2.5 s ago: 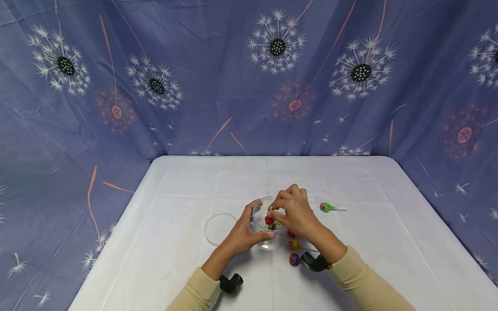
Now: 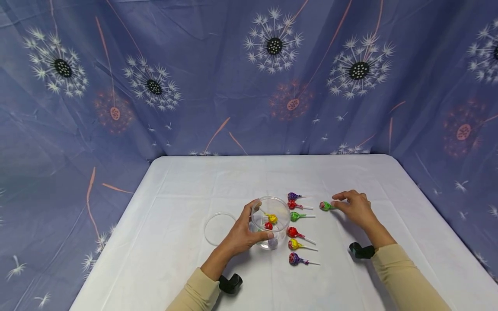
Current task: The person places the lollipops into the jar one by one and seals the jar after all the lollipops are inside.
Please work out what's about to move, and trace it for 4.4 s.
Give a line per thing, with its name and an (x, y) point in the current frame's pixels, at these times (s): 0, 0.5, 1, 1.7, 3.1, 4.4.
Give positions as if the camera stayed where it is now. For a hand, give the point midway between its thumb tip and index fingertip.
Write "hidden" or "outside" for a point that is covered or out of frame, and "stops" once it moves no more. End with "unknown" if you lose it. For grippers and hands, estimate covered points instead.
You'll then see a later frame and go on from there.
green lollipop: (326, 206) (326, 206) (326, 206) (321, 203) (278, 202) (274, 227)
right hand: (338, 201) (342, 206) (343, 209) (339, 203) (296, 199) (276, 220)

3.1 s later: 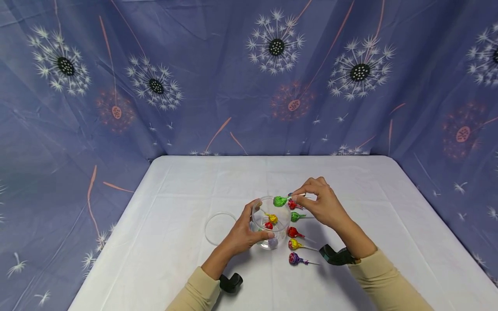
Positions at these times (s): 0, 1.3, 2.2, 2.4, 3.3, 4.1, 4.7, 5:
green lollipop: (279, 201) (275, 226) stops
right hand: (296, 199) (277, 220) (300, 215) (306, 220) (313, 248) (314, 264) (315, 264) (316, 259)

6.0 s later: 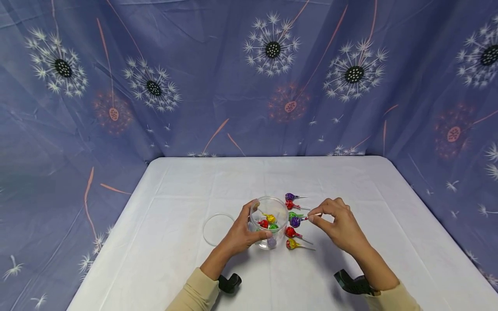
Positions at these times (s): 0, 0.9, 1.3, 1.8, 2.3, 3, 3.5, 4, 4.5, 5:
purple lollipop: (296, 222) (274, 216) (272, 222) (271, 225) hidden hidden hidden hidden hidden hidden
right hand: (313, 219) (285, 211) (277, 217) (274, 219) (289, 209) (310, 234) (310, 245) (311, 249) (312, 250) (314, 243)

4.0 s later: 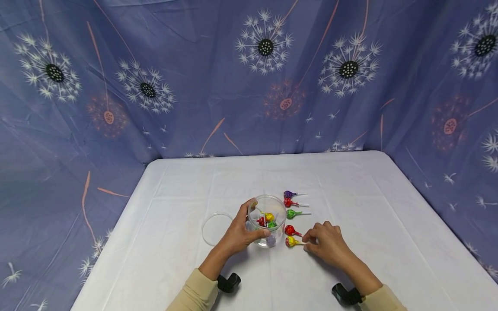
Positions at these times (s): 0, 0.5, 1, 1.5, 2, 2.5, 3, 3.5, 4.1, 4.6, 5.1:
yellow lollipop: (291, 242) (291, 241) (294, 242) (299, 231) (294, 209) (278, 208) (269, 213) (269, 218) (269, 222) stops
right hand: (310, 246) (310, 248) (312, 240) (314, 227) (312, 205) (290, 202) (278, 206) (273, 209) (282, 204) (298, 206) (305, 223)

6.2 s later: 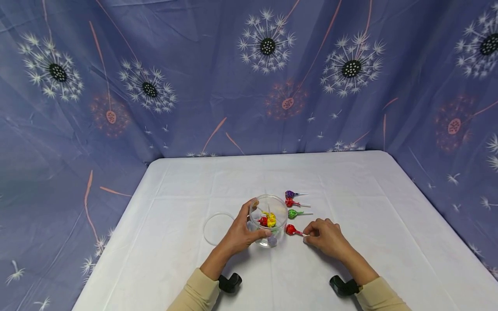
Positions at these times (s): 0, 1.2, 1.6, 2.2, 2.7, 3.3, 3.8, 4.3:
red lollipop: (291, 230) (299, 230) (302, 213) (290, 202) (273, 206) (267, 214) (266, 221) (268, 223)
right hand: (310, 239) (317, 226) (319, 210) (308, 197) (286, 200) (273, 207) (268, 209) (274, 200)

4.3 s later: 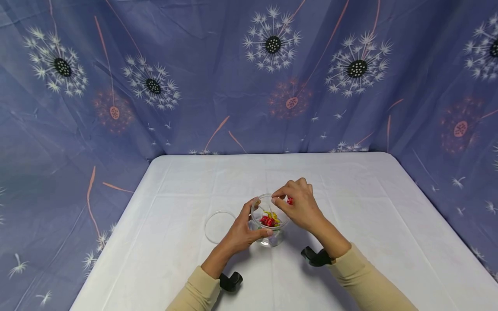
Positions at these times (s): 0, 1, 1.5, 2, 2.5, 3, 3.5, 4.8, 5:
green lollipop: (295, 214) (295, 214) (295, 214) (295, 214) (295, 214) (295, 214) (299, 214) (286, 198) (281, 201)
right hand: (277, 200) (301, 198) (307, 205) (310, 211) (311, 215) (312, 215) (315, 210) (302, 193) (295, 196)

